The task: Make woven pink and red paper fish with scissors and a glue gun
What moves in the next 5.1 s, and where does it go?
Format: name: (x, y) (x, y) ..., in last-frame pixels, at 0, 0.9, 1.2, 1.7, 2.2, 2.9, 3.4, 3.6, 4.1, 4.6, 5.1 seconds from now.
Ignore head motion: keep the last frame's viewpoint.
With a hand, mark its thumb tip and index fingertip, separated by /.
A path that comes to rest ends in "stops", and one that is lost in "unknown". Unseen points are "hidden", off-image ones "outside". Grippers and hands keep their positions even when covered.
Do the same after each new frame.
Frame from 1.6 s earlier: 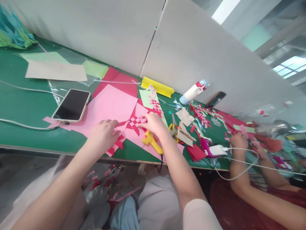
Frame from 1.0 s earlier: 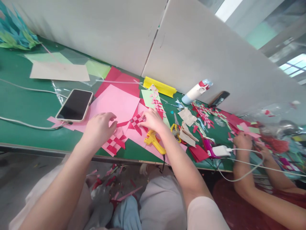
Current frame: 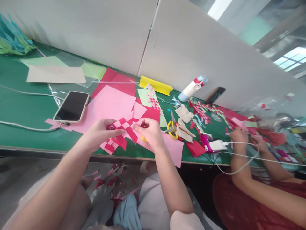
small woven pink and red paper fish: (123, 126) (105, 129) (98, 129) (92, 131) (95, 135) (94, 130) (96, 133) (96, 133) (93, 131) (90, 132) (94, 133)
left hand: (126, 132)/(121, 132) (106, 133)/(101, 135) (97, 134)/(93, 136) (92, 136)/(82, 138) (97, 141)/(90, 143) (100, 134)/(102, 135) (99, 134)/(92, 143) (100, 136)/(97, 143) (102, 136)/(106, 133) (100, 135)/(102, 136) (102, 135)/(104, 139)
right hand: (131, 125)/(136, 129) (115, 127)/(120, 130) (110, 126)/(113, 130) (101, 129)/(108, 130) (100, 135)/(107, 136) (104, 128)/(101, 128) (105, 129)/(105, 134) (105, 131)/(106, 135) (102, 129)/(100, 131) (102, 129)/(101, 133) (105, 128)/(106, 133)

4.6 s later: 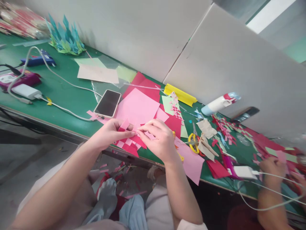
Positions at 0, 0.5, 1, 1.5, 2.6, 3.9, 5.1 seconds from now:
small woven pink and red paper fish: (129, 130) (130, 131) (134, 130) (138, 131) (144, 133) (145, 133) (153, 139)
left hand: (138, 134)/(135, 135) (138, 135)/(136, 138) (139, 135)/(138, 129) (146, 136)/(143, 127) (154, 139)/(151, 127) (156, 141)/(152, 125) (142, 144)/(137, 144)
right hand: (141, 129)/(138, 132) (141, 128)/(141, 134) (155, 139)/(156, 147) (146, 166)/(147, 169) (153, 142)/(155, 149) (150, 164)/(149, 152) (160, 148)/(161, 149)

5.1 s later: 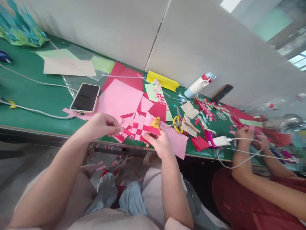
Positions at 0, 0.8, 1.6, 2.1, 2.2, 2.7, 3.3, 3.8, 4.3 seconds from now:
small woven pink and red paper fish: (138, 127) (137, 122) (139, 114) stops
yellow glue gun: (156, 125) (156, 125) (156, 125) (157, 127) (157, 128) (156, 125) (140, 126) stops
left hand: (124, 132)/(119, 133) (124, 137)/(127, 136) (128, 138)/(130, 132) (128, 135)/(127, 132) (128, 134)/(127, 132) (126, 135)/(125, 133) (124, 135)/(125, 135) (120, 136)/(123, 137) (119, 137)/(122, 138)
right hand: (142, 133)/(145, 134) (139, 124)/(141, 128) (152, 114)/(152, 114) (156, 136)/(160, 130) (156, 136)/(160, 131) (159, 135)/(158, 130) (148, 134)/(145, 139) stops

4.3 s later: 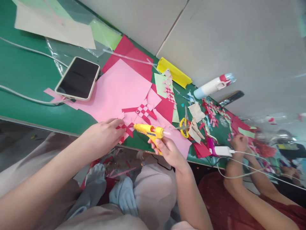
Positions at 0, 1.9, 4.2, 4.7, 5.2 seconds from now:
yellow glue gun: (151, 131) (151, 132) (150, 122) (175, 127) (168, 136)
right hand: (155, 138)/(150, 144) (155, 139)/(154, 147) (155, 129)/(156, 137) (175, 135)/(174, 132) (166, 142)/(171, 138)

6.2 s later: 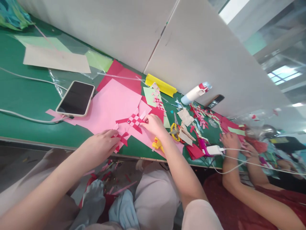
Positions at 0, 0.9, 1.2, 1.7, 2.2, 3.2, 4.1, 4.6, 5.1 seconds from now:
small woven pink and red paper fish: (135, 121) (133, 134) stops
right hand: (140, 123)/(143, 123) (138, 138)/(143, 137) (137, 138)/(142, 138) (137, 137)/(142, 138) (137, 138)/(141, 138) (132, 140)/(127, 137) (134, 139)/(125, 134) (133, 139)/(126, 136) (135, 143)/(127, 138)

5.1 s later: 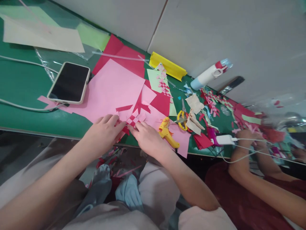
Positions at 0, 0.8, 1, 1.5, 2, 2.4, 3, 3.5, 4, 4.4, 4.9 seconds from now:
small woven pink and red paper fish: (132, 121) (132, 121) (132, 121) (132, 120) (138, 115) (139, 122) (147, 118) (140, 128) (135, 134) stops
larger woven pink and red paper fish: (121, 130) (121, 130) (121, 130) (115, 125) (115, 120) (120, 128) (119, 132) (126, 114) (127, 115) (124, 119) (125, 120)
left hand: (122, 131)/(125, 124) (122, 130)/(125, 123) (119, 128)/(121, 121) (114, 123)/(113, 112) (115, 118)/(115, 110) (115, 138)/(126, 141) (123, 159)/(141, 169) (124, 123)/(116, 104) (126, 122)/(122, 123) stops
right hand: (137, 133)/(129, 127) (136, 131)/(128, 126) (136, 130)/(129, 127) (138, 132)/(128, 125) (140, 118)/(154, 98) (140, 121)/(138, 118) (149, 127)/(140, 129) (132, 124)/(137, 122) (127, 125)/(141, 128) (126, 132)/(136, 131) (127, 128)/(135, 131)

